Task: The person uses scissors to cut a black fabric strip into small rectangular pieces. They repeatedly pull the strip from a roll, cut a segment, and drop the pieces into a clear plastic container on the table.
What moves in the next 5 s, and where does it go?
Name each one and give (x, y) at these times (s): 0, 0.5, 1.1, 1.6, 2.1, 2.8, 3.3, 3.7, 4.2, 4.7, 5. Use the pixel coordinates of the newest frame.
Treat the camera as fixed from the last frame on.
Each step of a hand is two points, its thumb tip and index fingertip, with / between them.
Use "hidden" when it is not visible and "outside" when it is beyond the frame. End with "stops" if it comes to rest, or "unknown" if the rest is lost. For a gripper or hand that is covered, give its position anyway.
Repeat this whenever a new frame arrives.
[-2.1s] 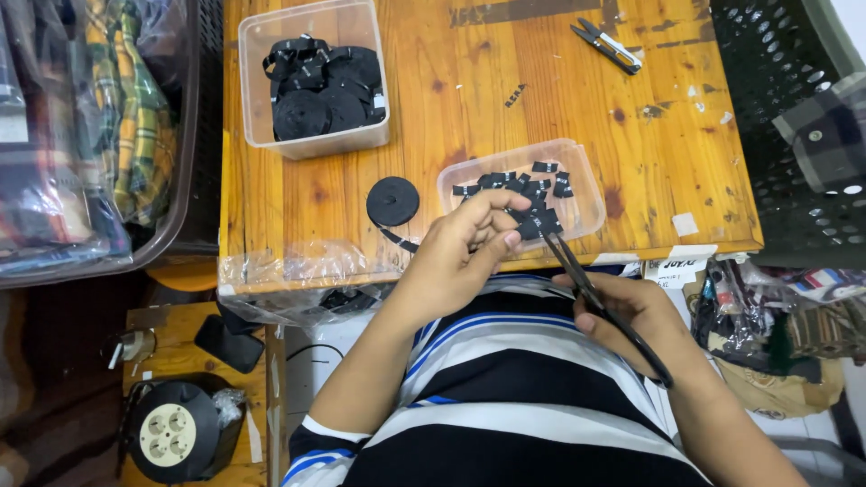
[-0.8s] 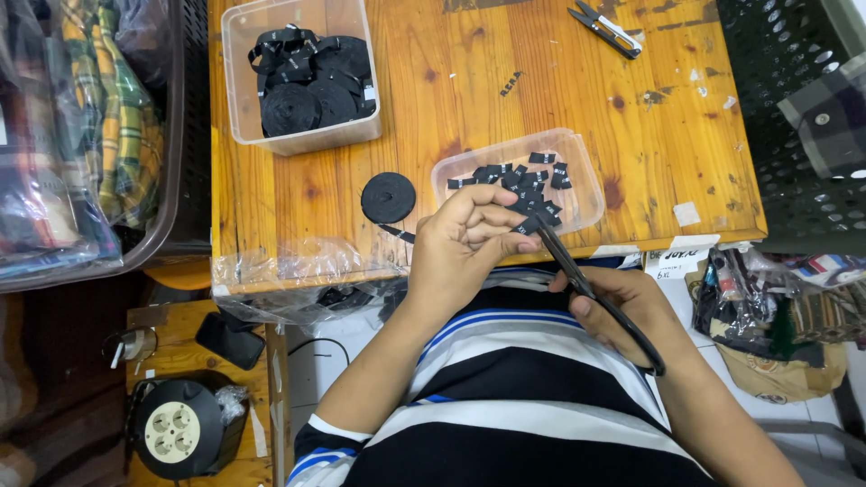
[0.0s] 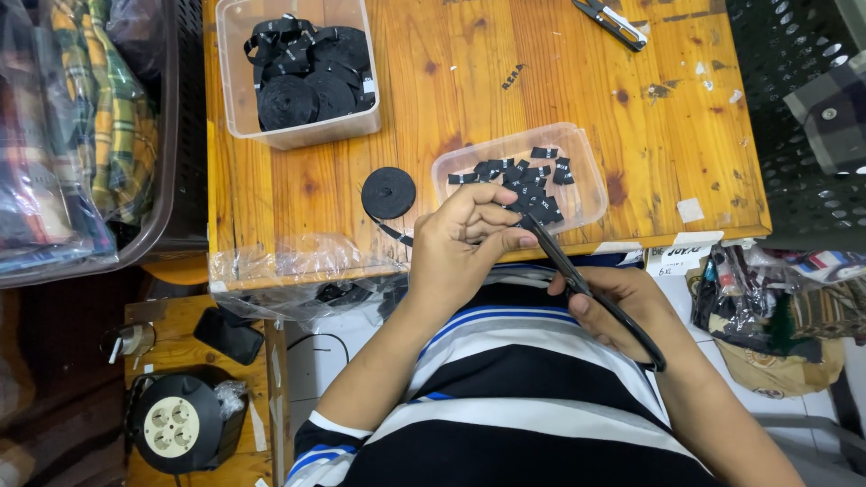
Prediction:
large black scissors: (579, 283) (578, 284) (573, 280) (593, 262) (580, 274) (605, 207) (612, 198) (615, 204) (612, 201) (585, 267) (563, 290)
black fabric strip: (511, 225) (510, 225) (506, 221) (479, 202) (485, 194) (540, 228) (505, 225) (494, 243) (512, 243) (463, 222) (485, 218)
shallow clear plastic container: (520, 181) (520, 181) (520, 181) (520, 181) (520, 181) (520, 181) (520, 181) (498, 190) stops
left hand: (532, 236)/(518, 202) (532, 239)/(518, 202) (529, 238)/(516, 201) (507, 210)/(488, 184) (495, 197)/(504, 190) (549, 244)/(533, 163) (516, 248)/(510, 199) (507, 266)/(498, 233) (507, 259)/(510, 243) (482, 222)/(480, 213) (485, 225)/(488, 216)
right hand: (570, 300)/(552, 287) (566, 302)/(551, 287) (559, 296)/(546, 290) (599, 265)/(567, 270) (568, 292)/(555, 262) (547, 240)/(566, 192) (558, 227)/(577, 187) (566, 229)/(587, 192) (558, 225)/(579, 188) (548, 305)/(535, 239) (543, 314)/(529, 245)

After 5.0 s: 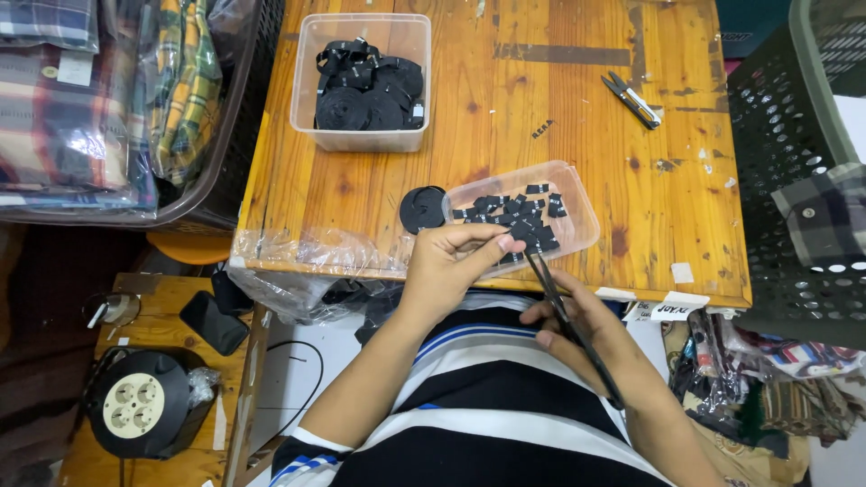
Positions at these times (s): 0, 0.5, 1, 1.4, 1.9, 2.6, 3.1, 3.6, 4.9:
large black scissors: (564, 317) (567, 303) (559, 298) (557, 297) (556, 296) (584, 294) (600, 257) (622, 246) (562, 300)
black fabric strip: (509, 237) (513, 249) (508, 249) (507, 250) (505, 249) (496, 237) (534, 277) (533, 274) (497, 257)
left hand: (508, 243)/(511, 236) (523, 252)/(526, 242) (523, 255)/(526, 243) (522, 256)/(523, 241) (521, 253)/(524, 239) (512, 239)/(514, 227) (535, 284)/(541, 274) (528, 276)/(533, 268) (520, 255)/(524, 248)
right hand: (543, 337)/(540, 272) (547, 322)/(535, 298) (540, 314)/(530, 286) (538, 312)/(527, 289) (538, 311)/(528, 289) (586, 315)/(558, 285) (546, 281)/(572, 246) (571, 266)/(598, 234) (546, 317)/(533, 300)

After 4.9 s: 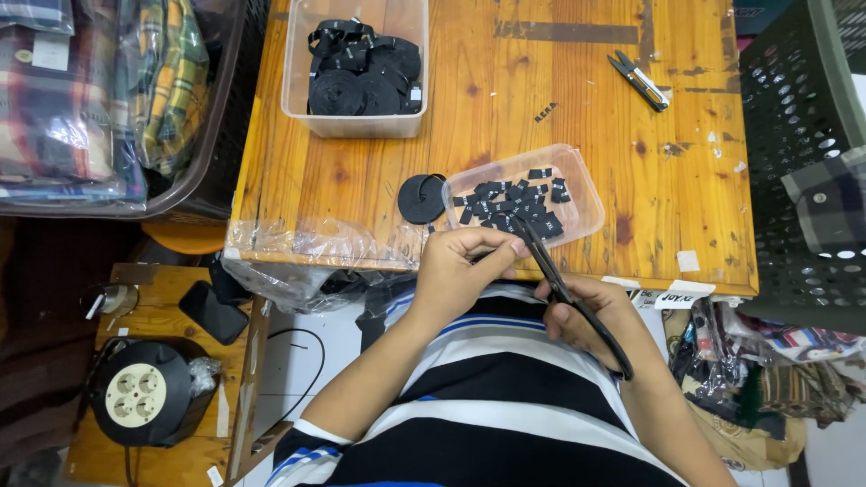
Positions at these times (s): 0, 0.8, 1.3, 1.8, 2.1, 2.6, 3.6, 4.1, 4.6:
large black scissors: (564, 291) (563, 290) (562, 290) (562, 288) (563, 288) (578, 282) (583, 295) (573, 289) (573, 289)
black fabric strip: (498, 246) (494, 248) (495, 248) (493, 243) (493, 242) (478, 237) (442, 251) stops
left hand: (522, 245)/(526, 239) (521, 245)/(526, 237) (523, 243)/(527, 236) (524, 240)/(527, 231) (524, 242)/(528, 233) (501, 230)/(504, 214) (193, 307)/(190, 316) (218, 295)/(222, 292) (213, 295)/(225, 294)
right hand: (548, 309)/(535, 291) (550, 303)/(534, 290) (546, 301)/(532, 294) (547, 298)/(535, 296) (545, 301)/(536, 297) (569, 289)/(553, 287) (565, 304)/(565, 295) (553, 296)/(556, 291) (556, 297)/(556, 288)

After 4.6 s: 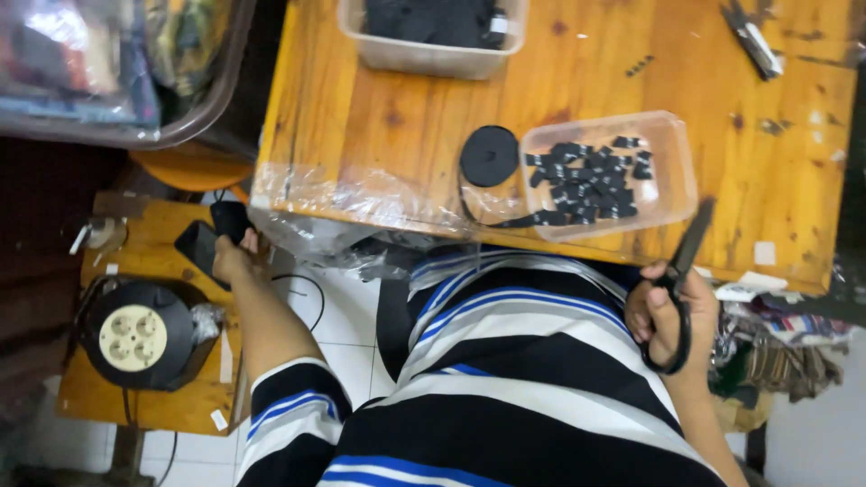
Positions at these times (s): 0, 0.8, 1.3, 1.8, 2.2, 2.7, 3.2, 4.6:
large black scissors: (674, 281) (675, 285) (680, 289) (682, 314) (729, 305) (740, 341) (666, 302) (656, 299)
black fabric strip: (521, 222) (521, 222) (521, 222) (536, 225) (521, 214) (575, 199) (592, 216) (582, 228)
left hand: (221, 236)/(233, 235) (231, 230)/(238, 237) (105, 183)/(93, 185) (579, 231)/(555, 211) (556, 225)/(522, 234) (594, 218)/(600, 219) (615, 234)/(617, 239) (619, 237)/(627, 244)
right hand: (655, 288)/(647, 276) (649, 286)/(649, 271) (637, 305)/(649, 273) (669, 351)/(685, 280) (715, 330)/(730, 274) (745, 380)/(692, 304) (668, 337)/(628, 286) (664, 320)/(623, 283)

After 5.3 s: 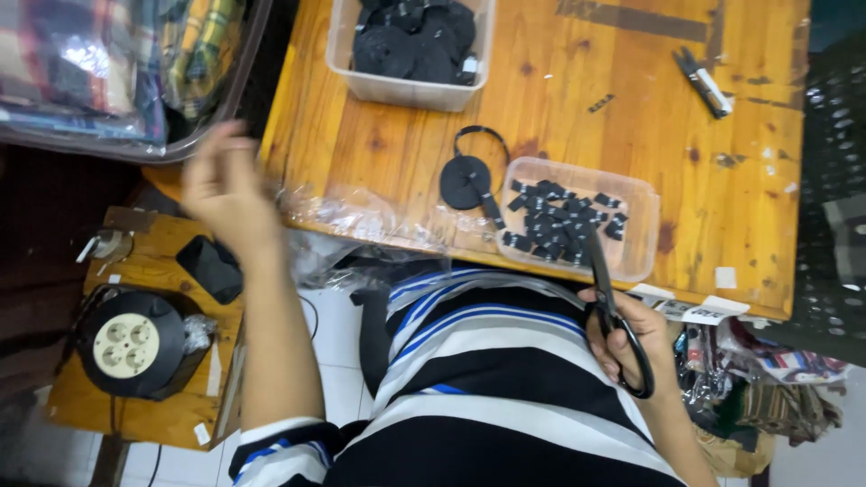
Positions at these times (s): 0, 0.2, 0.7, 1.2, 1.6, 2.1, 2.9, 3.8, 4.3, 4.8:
large black scissors: (608, 307) (595, 306) (583, 313) (596, 317) (610, 313) (616, 317) (616, 310) (612, 310) (622, 314) (628, 316)
left hand: (247, 147)/(242, 138) (129, 237)/(131, 233) (194, 297)/(202, 297) (214, 248)/(255, 241) (222, 230)/(227, 234) (220, 236)/(217, 241) (223, 236)/(221, 242) (196, 255)/(225, 256) (44, 280)/(36, 278) (463, 197)/(476, 171)
right hand: (614, 331)/(582, 295) (593, 332)/(570, 291) (579, 341)/(565, 294) (591, 342)/(580, 296) (603, 331)/(587, 296) (610, 334)/(593, 300) (611, 327)/(594, 292) (605, 329)/(590, 295) (614, 337)/(599, 296) (619, 342)/(602, 295)

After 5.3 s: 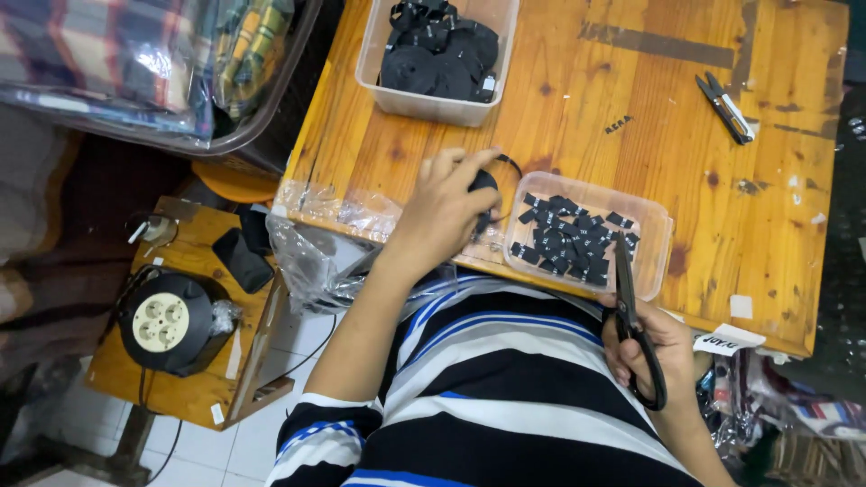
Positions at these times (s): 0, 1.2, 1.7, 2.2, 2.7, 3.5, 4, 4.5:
large black scissors: (629, 319) (712, 256) (752, 298) (681, 349) (668, 344) (658, 334) (652, 332) (648, 330)
black fabric strip: (482, 223) (620, 269) (595, 257) (624, 247) (618, 247) (606, 256) stops
left hand: (480, 205)/(487, 211) (634, 293)/(634, 267) (633, 261)/(633, 261) (632, 256)/(640, 265) (622, 257)/(628, 269) (624, 261)/(635, 261) stops
right hand: (621, 347)/(600, 301) (648, 283)/(684, 241) (707, 341)/(705, 266) (704, 390)/(633, 324) (725, 393)/(619, 327) (695, 377)/(615, 319) (680, 366)/(612, 318) (668, 356)/(608, 324)

